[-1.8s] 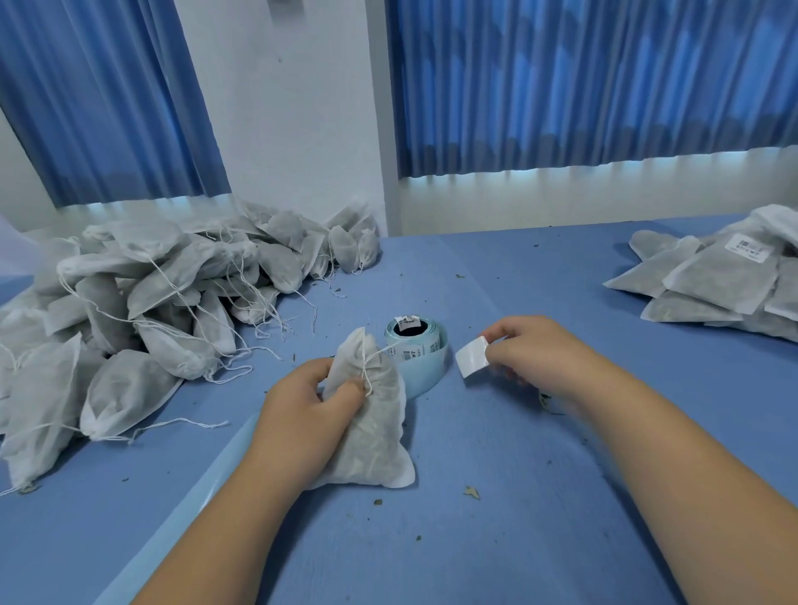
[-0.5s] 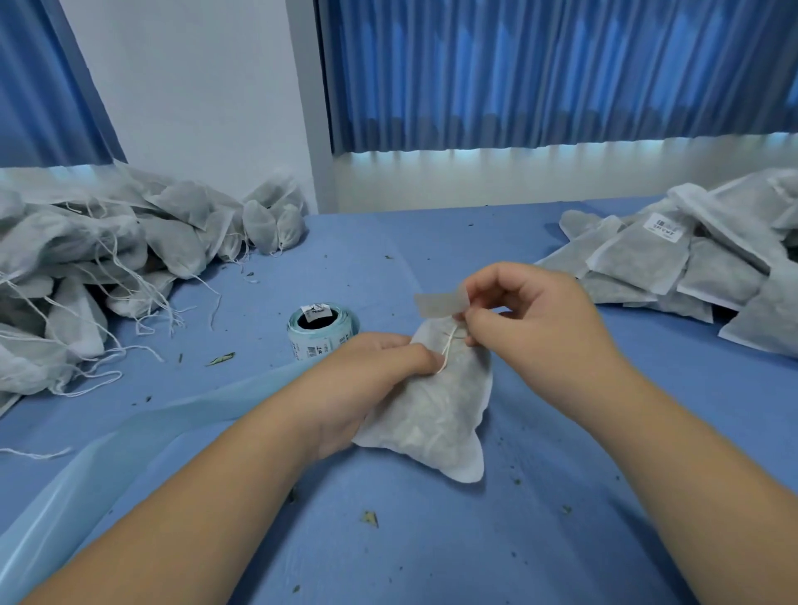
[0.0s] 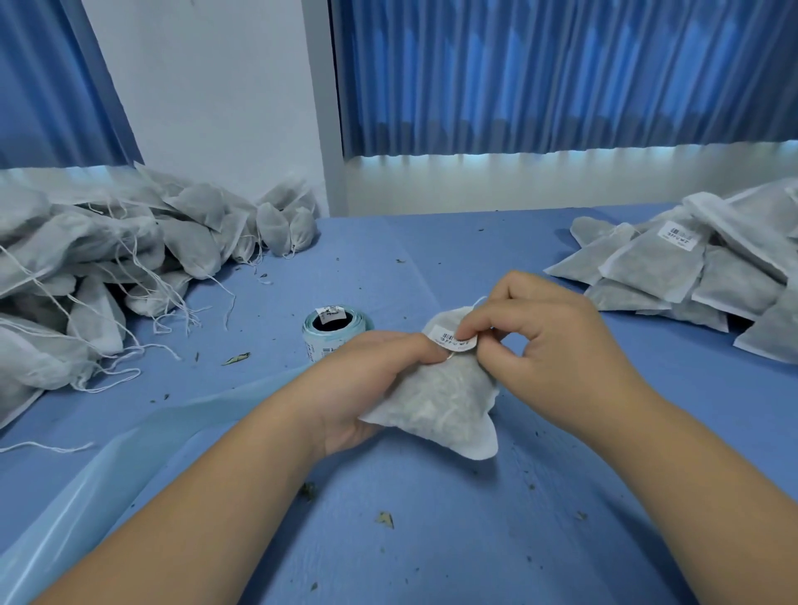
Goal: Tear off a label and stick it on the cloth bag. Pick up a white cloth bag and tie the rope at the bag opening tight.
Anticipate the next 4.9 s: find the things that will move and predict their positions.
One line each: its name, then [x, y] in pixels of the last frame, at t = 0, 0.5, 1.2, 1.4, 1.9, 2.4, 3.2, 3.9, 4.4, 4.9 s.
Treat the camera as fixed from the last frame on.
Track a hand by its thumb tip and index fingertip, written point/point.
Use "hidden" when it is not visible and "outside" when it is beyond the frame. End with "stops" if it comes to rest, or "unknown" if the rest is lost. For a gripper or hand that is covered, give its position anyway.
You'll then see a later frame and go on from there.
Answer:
white cloth bag: [445, 389] [434, 382] [435, 383] [435, 381] [459, 344] [692, 315] [784, 189] stops
white barcode label: [453, 339] [446, 349] [445, 341] [440, 342] [453, 311] [685, 281] outside stops
white cloth bag: [191, 247] [191, 247] [191, 247] [191, 247] [191, 247] [191, 247] [191, 247] [191, 247] [191, 247] [263, 222]
left hand: [449, 361]/[457, 365] [443, 326]/[457, 350] [435, 304]/[414, 355] [426, 296]/[422, 354] [466, 289]/[467, 315] [700, 297]/[737, 292] [473, 246]/[486, 244] [202, 309]/[200, 309] [189, 297]/[199, 286] [243, 234]/[253, 239]
right hand: [483, 336]/[455, 339] [459, 343]/[439, 345] [429, 346]/[452, 351] [438, 356]/[450, 343] [487, 328]/[473, 331] [774, 317]/[766, 315] [532, 272]/[526, 275] [321, 307]/[314, 299] [320, 300]/[311, 306] [325, 295]/[322, 295]

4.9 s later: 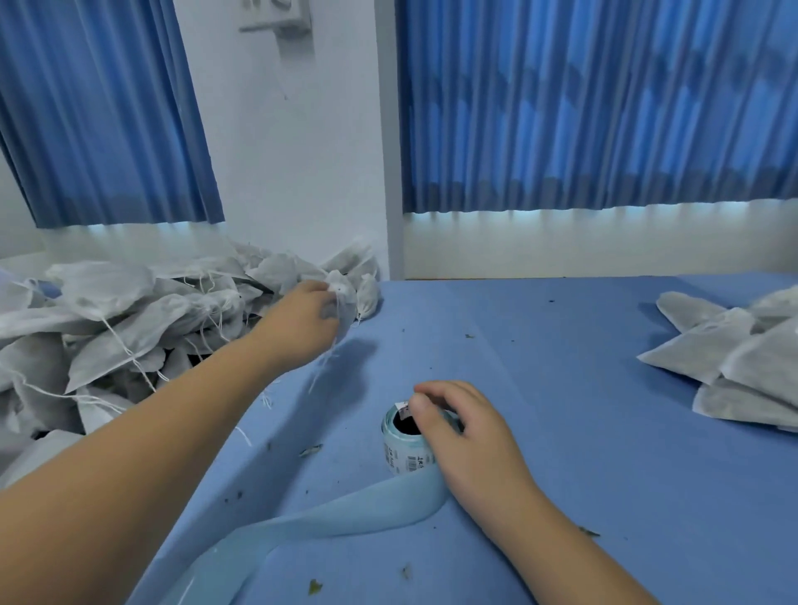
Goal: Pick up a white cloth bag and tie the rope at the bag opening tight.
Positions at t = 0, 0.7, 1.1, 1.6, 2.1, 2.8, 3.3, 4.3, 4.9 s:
white cloth bag: [339, 299] [525, 355] [536, 380] [520, 442] [591, 529] [533, 579] [525, 583] outside outside
left hand: [322, 314]/[330, 317] [529, 408]/[567, 377] [506, 419]/[539, 399] [638, 432]/[656, 436] [608, 400]/[643, 426] [629, 432]/[645, 480] [574, 437]/[576, 458] [612, 477]/[622, 496] [612, 469]/[625, 484]
right hand: [412, 396]/[407, 395] [531, 362]/[529, 365] [545, 391]/[559, 420] [600, 444]/[602, 477] [634, 383]/[626, 408] [637, 407]/[640, 437] [604, 425]/[598, 423] [631, 482]/[618, 490] [625, 484]/[624, 495]

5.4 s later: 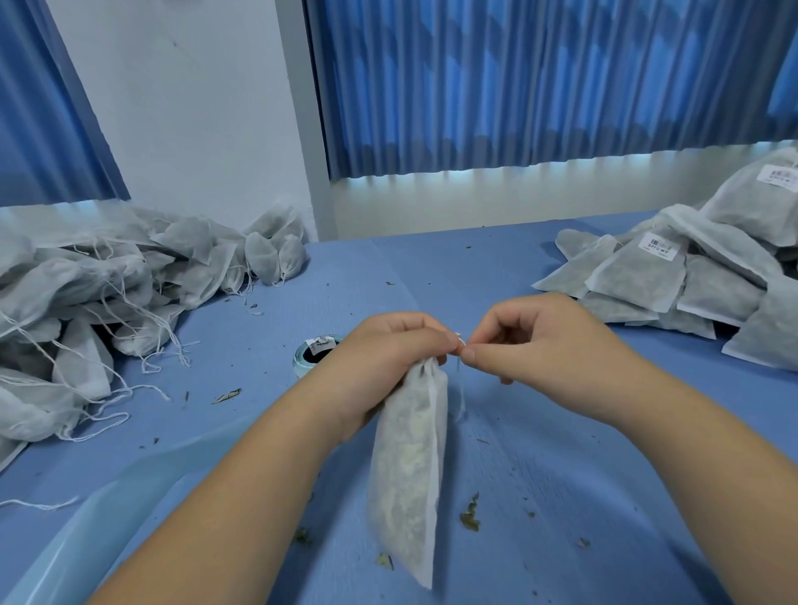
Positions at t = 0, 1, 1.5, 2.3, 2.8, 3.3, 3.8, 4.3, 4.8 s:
left hand: [465, 349]/[457, 361] [461, 346]/[450, 369] [466, 348]/[454, 368] [468, 343]/[465, 356] [457, 331]/[459, 342] [466, 337]/[457, 356] [463, 330]/[460, 358] [447, 324]/[437, 350] [440, 325]/[433, 350]
right hand: [453, 351]/[466, 360] [463, 351]/[449, 351] [470, 361]/[464, 373] [465, 340]/[472, 337] [455, 330]/[443, 338] [482, 336]/[485, 356] [485, 318]/[498, 323] [493, 316]/[503, 328] [487, 332]/[531, 335]

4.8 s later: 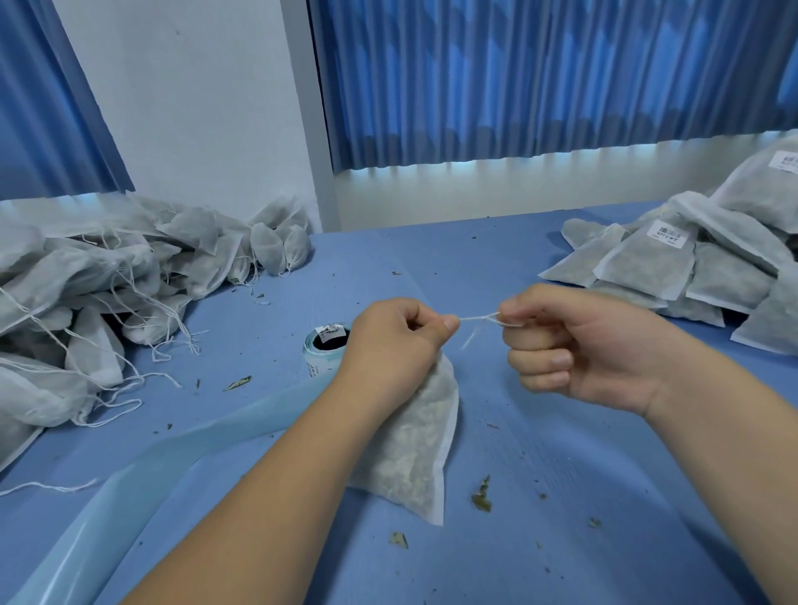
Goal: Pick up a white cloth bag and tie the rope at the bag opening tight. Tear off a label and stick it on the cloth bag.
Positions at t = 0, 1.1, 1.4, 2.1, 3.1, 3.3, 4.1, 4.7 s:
white cloth bag: [410, 439] [445, 378] [452, 369] [315, 404] [183, 449] [196, 449] [201, 457] [192, 457]
white barcode label: hidden hidden hidden hidden [315, 389] [316, 390] [312, 402] [320, 405]
blue roll of labels: [327, 348] [327, 348] [327, 348] [327, 348] [342, 345] [325, 350] [331, 342] [331, 342]
left hand: [450, 312]/[443, 336] [457, 308]/[453, 334] [462, 337]/[465, 341] [308, 376]/[298, 390] [181, 409]/[178, 416] [180, 415]/[180, 422] [186, 429]/[189, 428] [174, 424]/[176, 432]
right hand: [499, 317]/[543, 319] [457, 353]/[460, 362] [463, 345]/[453, 351] [412, 396]/[396, 386] [358, 362]/[355, 344] [331, 374]/[310, 335] [316, 398]/[299, 406] [326, 398]/[316, 384]

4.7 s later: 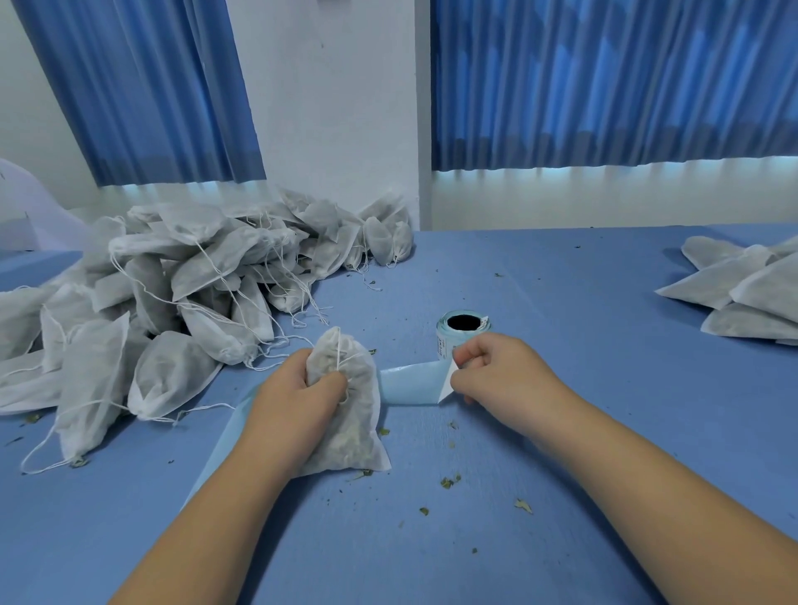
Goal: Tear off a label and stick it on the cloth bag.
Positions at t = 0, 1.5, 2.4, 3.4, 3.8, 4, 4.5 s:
white cloth bag: [345, 405] [476, 383] [526, 404] [498, 375] [509, 380] [513, 372] [513, 366]
white barcode label: [449, 382] [540, 312] [525, 326] [508, 341] [511, 361] [516, 353] [511, 342]
left hand: [333, 377]/[336, 383] [489, 359]/[500, 347] [542, 377]/[563, 367] [517, 319]/[540, 328] [530, 307]/[522, 344] [535, 316]/[534, 338] [521, 304]/[530, 332]
right hand: [454, 376]/[447, 363] [573, 331]/[525, 319] [557, 331]/[529, 327] [544, 358]/[504, 343] [513, 342]/[561, 352] [529, 327]/[561, 342] [540, 355]/[548, 339]

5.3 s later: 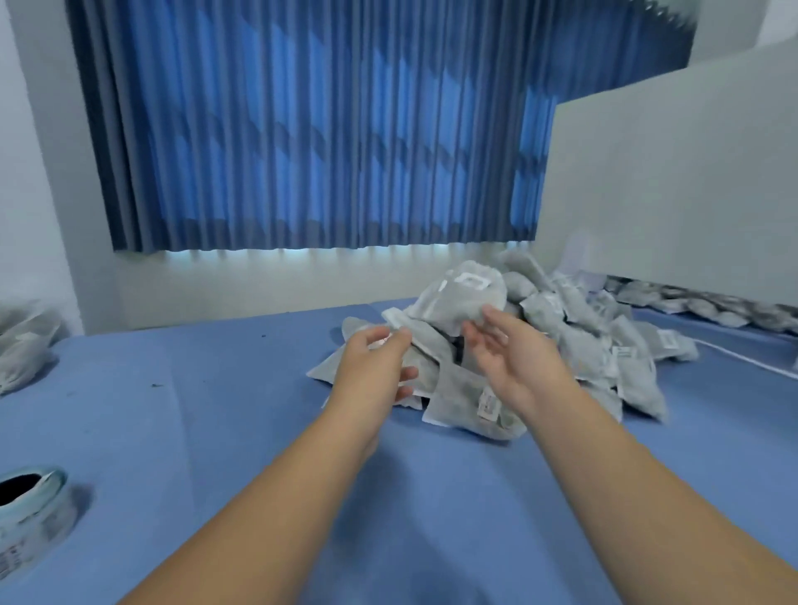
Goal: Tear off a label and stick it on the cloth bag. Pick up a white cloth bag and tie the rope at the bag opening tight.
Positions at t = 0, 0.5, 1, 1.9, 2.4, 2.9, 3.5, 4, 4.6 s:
white cloth bag: [466, 297] [437, 304] [437, 304] hidden hidden hidden hidden hidden hidden
white barcode label: [473, 281] [448, 289] [448, 289] hidden hidden hidden hidden hidden hidden
left hand: [405, 329]/[398, 329] [366, 345]/[373, 347] [90, 395]/[101, 397] outside outside outside outside outside [62, 484]/[54, 488]
right hand: [474, 313]/[471, 312] [411, 345]/[406, 346] [119, 402]/[106, 406] outside outside outside outside [168, 389]/[164, 407] [46, 490]/[30, 530]

